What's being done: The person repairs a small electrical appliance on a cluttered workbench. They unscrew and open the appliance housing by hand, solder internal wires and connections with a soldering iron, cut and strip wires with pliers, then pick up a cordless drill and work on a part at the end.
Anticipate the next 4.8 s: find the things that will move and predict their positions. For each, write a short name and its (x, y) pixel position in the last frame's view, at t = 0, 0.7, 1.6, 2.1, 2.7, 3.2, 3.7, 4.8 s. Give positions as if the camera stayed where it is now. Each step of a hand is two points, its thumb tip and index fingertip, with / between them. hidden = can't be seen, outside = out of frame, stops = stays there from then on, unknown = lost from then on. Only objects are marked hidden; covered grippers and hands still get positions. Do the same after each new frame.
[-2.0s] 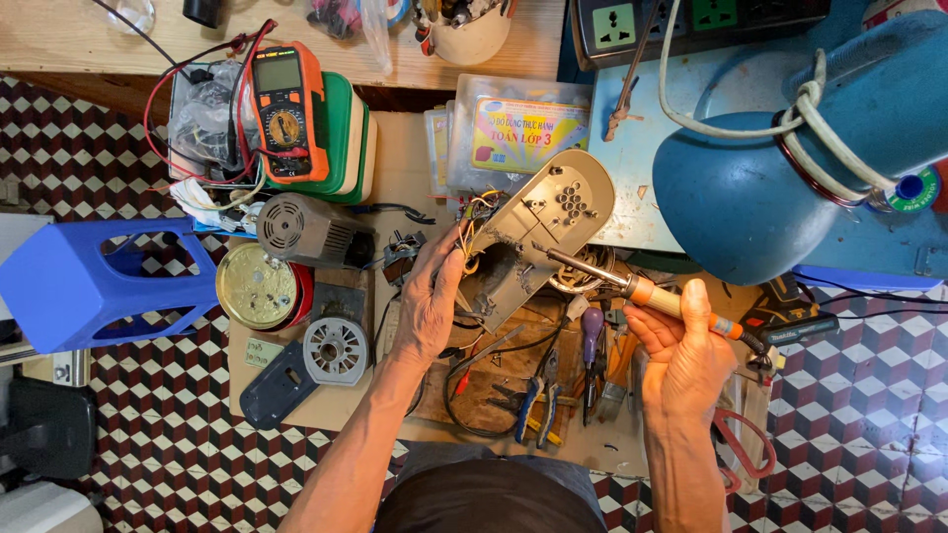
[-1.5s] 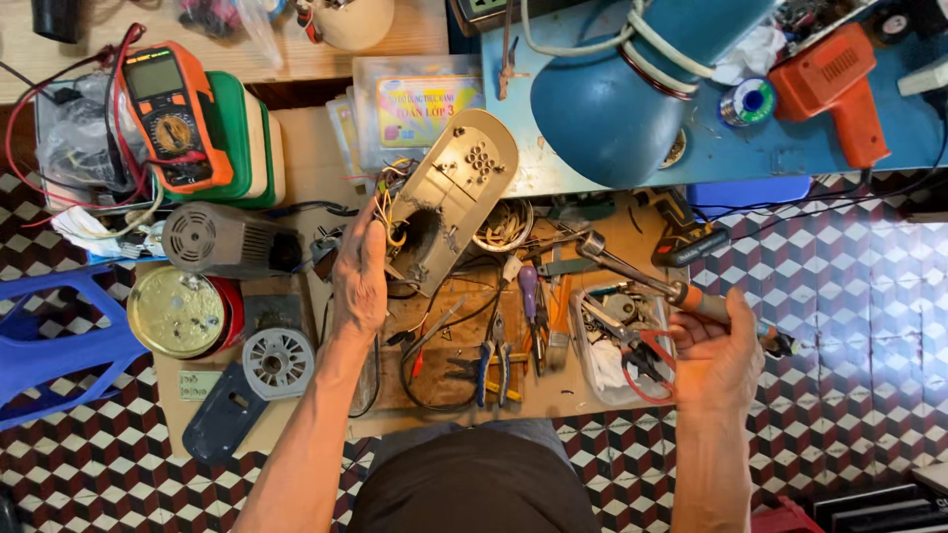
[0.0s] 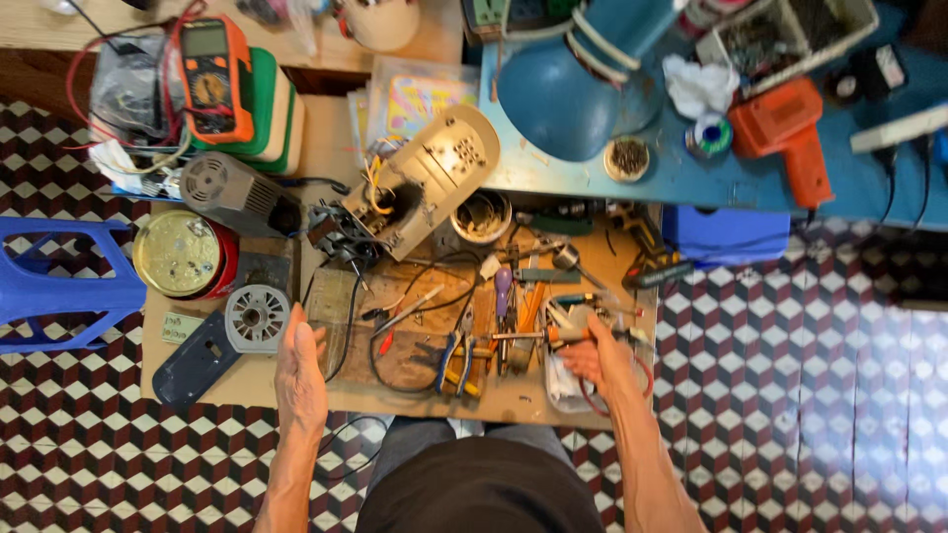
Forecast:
orange-handled soldering iron: (560, 335) (540, 329) stops
beige appliance housing: (427, 181) (427, 181) (439, 145) (446, 149) (422, 151) (428, 156) (423, 157) (420, 155)
small thin stick: hidden (537, 148) (412, 144) (419, 146) (420, 146) (426, 145) (435, 149) (419, 144)
left hand: (298, 329)/(292, 304) (301, 384)/(325, 375) (424, 190)/(400, 151) (432, 190)/(410, 158) (404, 188)/(355, 115) (402, 185)/(358, 125) (405, 185)/(359, 123) (411, 185)/(364, 122)
right hand: (589, 309)/(566, 339) (542, 144)/(551, 150) (421, 171)/(426, 167) (428, 175)/(433, 170) (429, 172)/(434, 171) (432, 169)/(441, 170) (440, 166)/(455, 171) (434, 165)/(440, 162)

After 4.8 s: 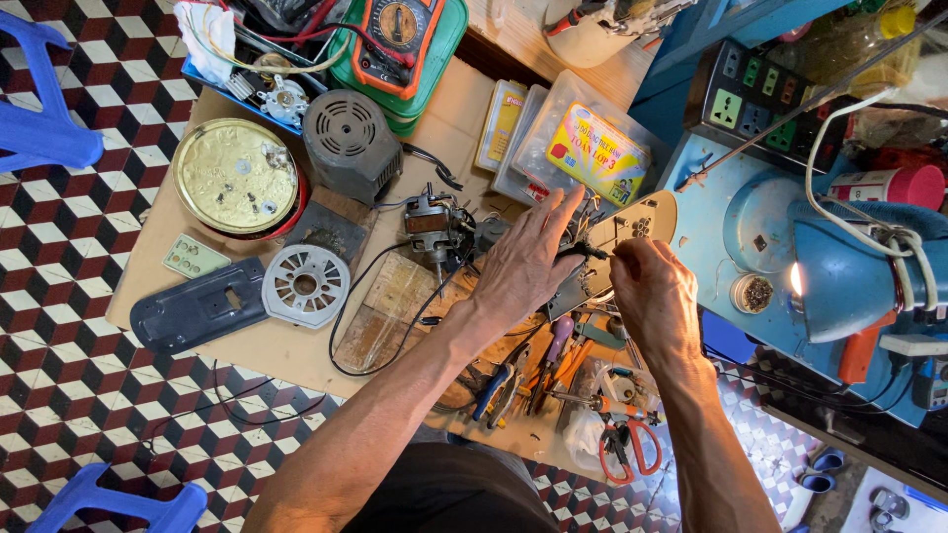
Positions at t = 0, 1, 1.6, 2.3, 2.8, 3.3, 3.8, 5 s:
beige appliance housing: (610, 243) (619, 242) (625, 237) (618, 251) (627, 280) (611, 277) (608, 268) (628, 266)
blue-handled pliers: (502, 382) (502, 382) (502, 382) (502, 382) (502, 382) (504, 389) (524, 413) (566, 316)
small thin stick: (615, 232) (614, 239) (616, 241) (655, 287) hidden hidden hidden hidden
left hand: (580, 262)/(574, 186) (598, 281)/(597, 241) (592, 267)/(583, 249) (595, 274)/(594, 237) (580, 243)/(559, 240) (589, 253)/(613, 236) (572, 260)/(581, 252) (602, 260)/(605, 249)
right hand: (618, 259)/(619, 254) (614, 274)/(631, 244) (615, 271)/(624, 253) (663, 298)/(670, 284) (663, 346)/(649, 349) (473, 393)/(516, 393) (507, 419)/(484, 424) (563, 330)/(533, 308)

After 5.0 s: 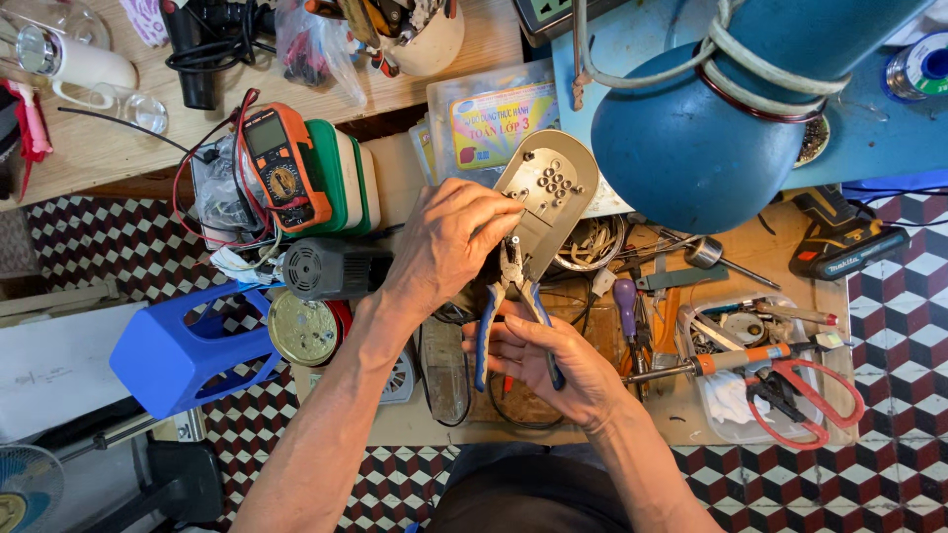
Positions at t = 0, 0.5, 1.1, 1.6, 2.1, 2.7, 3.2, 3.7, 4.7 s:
left hand: (510, 222)/(511, 208) (515, 244)/(510, 235) (512, 248)/(506, 239) (511, 248)/(505, 241) (511, 248)/(506, 240) (500, 223)/(508, 212) (492, 235)/(504, 225) (485, 237)/(504, 231) (514, 250)/(508, 240)

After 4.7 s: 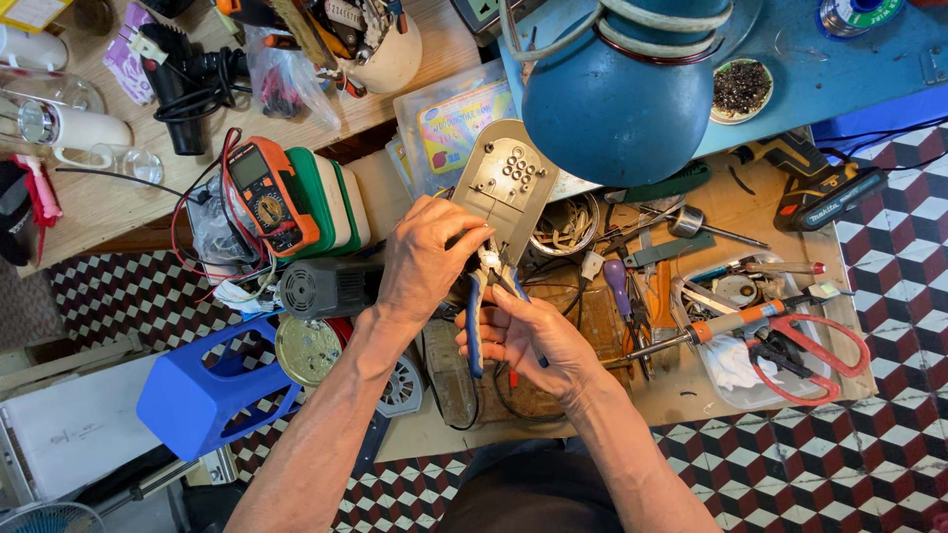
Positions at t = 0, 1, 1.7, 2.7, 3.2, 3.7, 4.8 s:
beige appliance housing: (498, 198) (503, 196) (536, 200) (533, 214) (538, 210) (534, 220) (534, 220)
blue-handled pliers: (493, 287) (494, 279) (560, 263) (460, 285) (458, 273) (447, 263) (445, 264)
left hand: (486, 235)/(479, 226) (455, 223)/(455, 209) (494, 235)/(486, 219) (436, 237)/(455, 220) (431, 229)/(456, 221) (419, 282)/(422, 230) (400, 268)/(418, 242)
right hand: (500, 287)/(472, 296) (502, 285)/(475, 295) (557, 281)/(561, 291) (453, 301)/(438, 285) (465, 278)/(446, 262) (465, 267)/(433, 250) (455, 264)/(438, 254)

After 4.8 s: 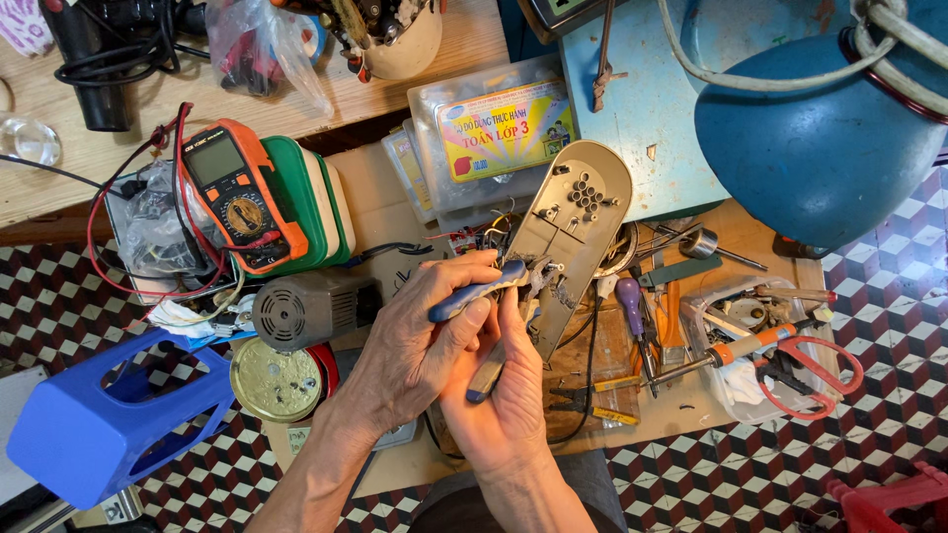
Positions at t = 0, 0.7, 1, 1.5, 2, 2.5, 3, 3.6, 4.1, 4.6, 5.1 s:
beige appliance housing: (563, 234) (563, 234) (547, 232) (548, 216) (542, 208) (519, 182) (529, 156) (551, 148) stops
blue-handled pliers: (507, 296) (506, 313) (487, 290) (633, 426) (650, 405) (643, 367) (655, 363) stops
left hand: (479, 307)/(490, 273) (421, 276)/(443, 240) (485, 294)/(490, 254) (551, 284)/(544, 245) (550, 268)/(549, 251) (540, 228)/(522, 215) (537, 226)/(517, 209) (541, 221)/(525, 212) (537, 214)/(523, 209) stops
right hand: (517, 295)/(494, 283) (501, 341)/(460, 326) (503, 326)/(485, 332) (639, 497)/(625, 454) (686, 446)/(670, 433) (689, 406)/(692, 377) (547, 206)/(544, 188) (549, 214)/(550, 205) (540, 202)/(562, 196) (548, 210)/(550, 198) (545, 199)/(558, 190)

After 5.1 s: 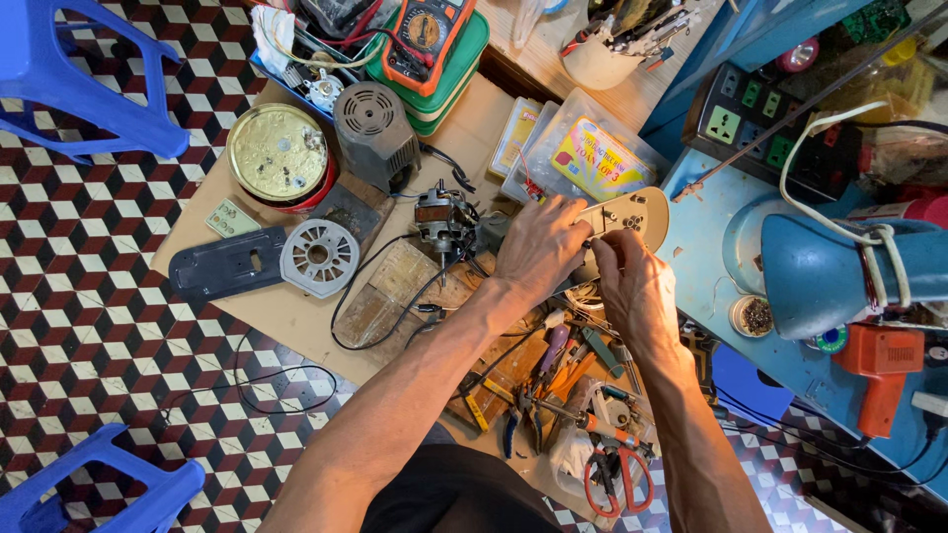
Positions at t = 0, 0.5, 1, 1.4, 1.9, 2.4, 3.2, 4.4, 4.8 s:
orange-handled soldering iron: (591, 423) (591, 423) (591, 423) (591, 423) (580, 432) outside outside outside (944, 459)
beige appliance housing: (607, 228) (608, 229) (607, 241) (601, 261) (596, 268) stops
small thin stick: (603, 222) (604, 225) (661, 278) (678, 283) (678, 283) (678, 283) hidden hidden hidden
left hand: (582, 246)/(578, 236) (579, 249)/(574, 238) (580, 254)/(581, 229) (569, 271)/(576, 238) outside outside outside outside (921, 441)/(895, 406)
right hand: (602, 241)/(607, 246) (598, 247)/(607, 256) (678, 279)/(674, 281) (700, 309)/(699, 300) (586, 448)/(590, 424) outside outside outside (921, 448)/(914, 447)

